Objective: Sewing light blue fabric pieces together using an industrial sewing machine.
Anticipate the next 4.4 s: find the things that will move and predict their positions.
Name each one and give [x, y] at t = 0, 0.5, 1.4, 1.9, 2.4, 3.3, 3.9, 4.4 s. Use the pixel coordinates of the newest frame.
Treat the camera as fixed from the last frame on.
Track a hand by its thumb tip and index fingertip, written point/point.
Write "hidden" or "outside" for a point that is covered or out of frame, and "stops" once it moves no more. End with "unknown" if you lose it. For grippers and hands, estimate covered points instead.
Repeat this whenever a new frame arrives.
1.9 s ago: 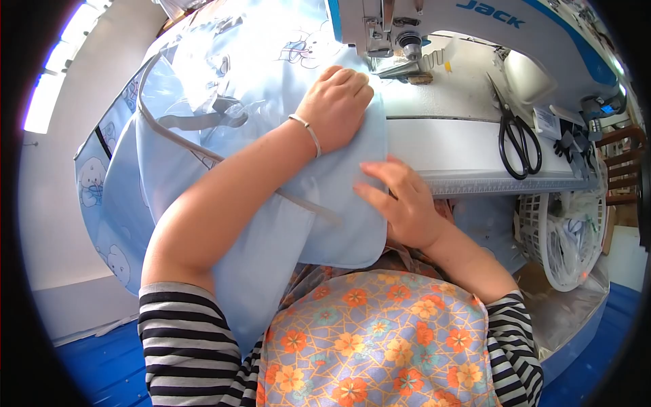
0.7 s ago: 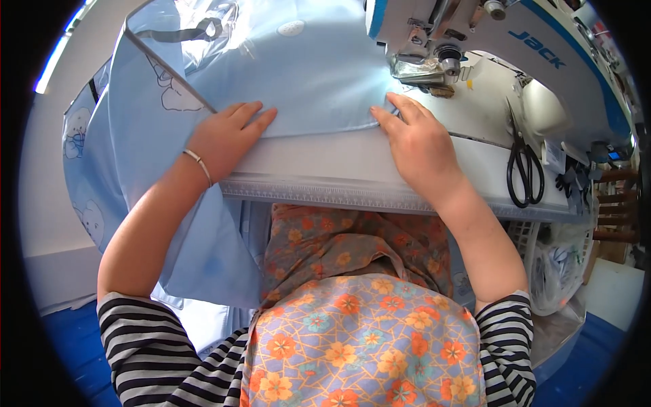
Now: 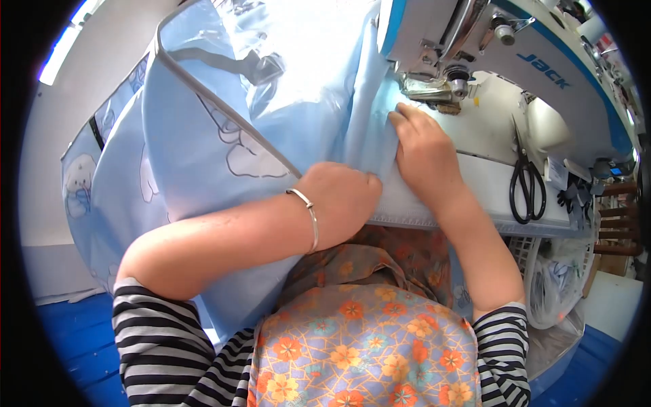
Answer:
light blue printed fabric piece: [249, 142] [235, 105] [183, 136] [235, 152] [238, 201] [249, 163] [279, 138] [257, 158]
left hand: [349, 201]/[363, 183] [399, 166]/[398, 151] outside [302, 31]/[300, 28] [185, 139]/[186, 112] [398, 151]/[400, 131] [385, 135]/[396, 107] [391, 139]/[395, 114]
right hand: [401, 136]/[396, 113] [411, 133]/[405, 117] [202, 193]/[191, 175] [254, 219]/[244, 203] [324, 295]/[315, 287] [379, 244]/[373, 235] [479, 207]/[476, 195] [565, 184]/[570, 180]

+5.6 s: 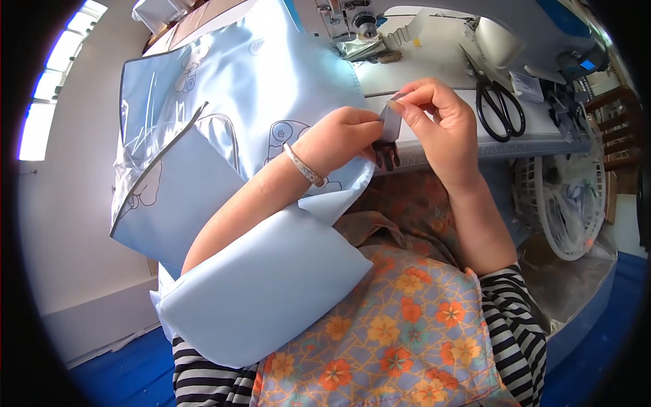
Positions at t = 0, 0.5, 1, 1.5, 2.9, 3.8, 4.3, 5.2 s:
light blue printed fabric piece: [244, 163] [240, 162] [247, 165] [247, 162] [232, 191] [208, 172] [184, 145] [210, 123]
black buckle with gray strap: [387, 144] [345, 92] [313, 56] [314, 68] [307, 55] [307, 55] hidden hidden
left hand: [380, 125]/[386, 139] [350, 101]/[353, 91] [350, 86]/[352, 66] [349, 100]/[348, 76] [165, 214]/[126, 212] [78, 184]/[72, 190] unknown
right hand: [396, 106]/[401, 105] [381, 83]/[380, 78] [359, 63]/[358, 61] [366, 74]/[356, 70] [355, 190]/[335, 182] [351, 235]/[344, 234] [350, 179]/[346, 177] [314, 196]/[306, 180]

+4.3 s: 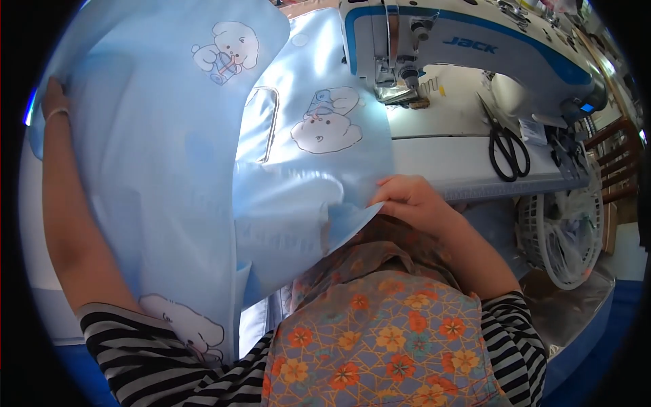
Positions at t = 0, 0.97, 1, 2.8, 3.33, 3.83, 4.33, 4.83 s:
light blue printed fabric piece: [219, 158] [255, 142] [255, 141] [254, 133] [248, 137] [257, 145] [259, 140] [254, 141]
left hand: [69, 88]/[63, 82] [318, 313]/[346, 250] [325, 293]/[356, 232] [315, 187]/[319, 183] [380, 157]/[357, 149] [373, 164]/[377, 129] [379, 145]/[381, 137] [380, 139]/[383, 129]
right hand: [378, 209]/[373, 207] [344, 222]/[339, 207] [340, 223]/[337, 206] [380, 167]/[379, 156] [394, 172]/[387, 162] [403, 157]/[403, 151] [407, 138]/[390, 133] [405, 136]/[392, 128]

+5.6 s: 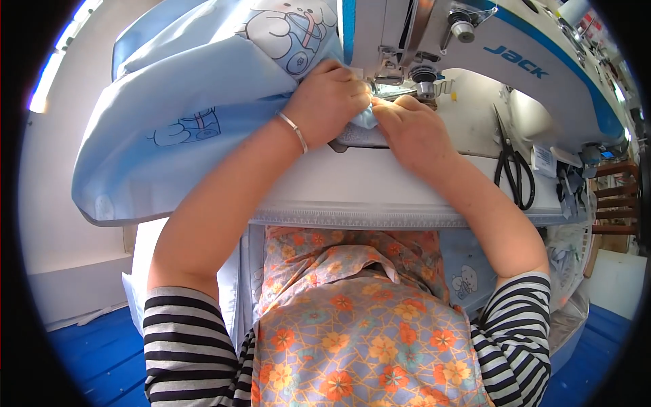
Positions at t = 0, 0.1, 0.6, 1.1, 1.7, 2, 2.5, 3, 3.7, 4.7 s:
light blue printed fabric piece: [219, 102] [219, 100] [219, 97] [214, 98] [220, 98] [233, 89] [224, 96] [199, 82] [221, 106] [224, 129]
left hand: [356, 107]/[364, 103] [356, 106]/[364, 102] [349, 113]/[358, 102] [310, 164]/[322, 147] [376, 188]/[376, 156] [351, 188]/[365, 166] [341, 154]/[354, 142] [327, 136]/[326, 130] [259, 155]/[289, 127] [365, 170]/[368, 164]
right hand: [387, 128]/[377, 114] [386, 127]/[377, 112] [383, 126]/[378, 116] [344, 116]/[350, 104] [378, 181]/[361, 166] [402, 142]/[380, 129] [395, 140]/[376, 122] [384, 157]/[374, 143] [391, 148]/[376, 126] [384, 142]/[370, 122]

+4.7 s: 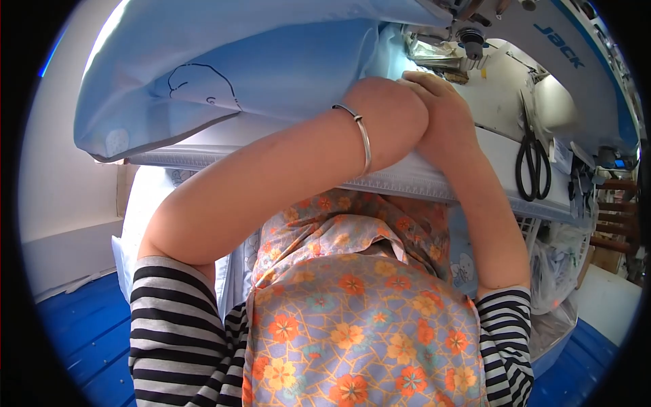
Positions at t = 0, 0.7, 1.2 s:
light blue printed fabric piece: [239, 71] [199, 56] [236, 112]
left hand: [391, 129]/[393, 124] [110, 178]/[109, 163] [152, 229]/[164, 219]
right hand: [410, 107]/[398, 83] [348, 127]/[349, 101] [365, 200]/[350, 188]

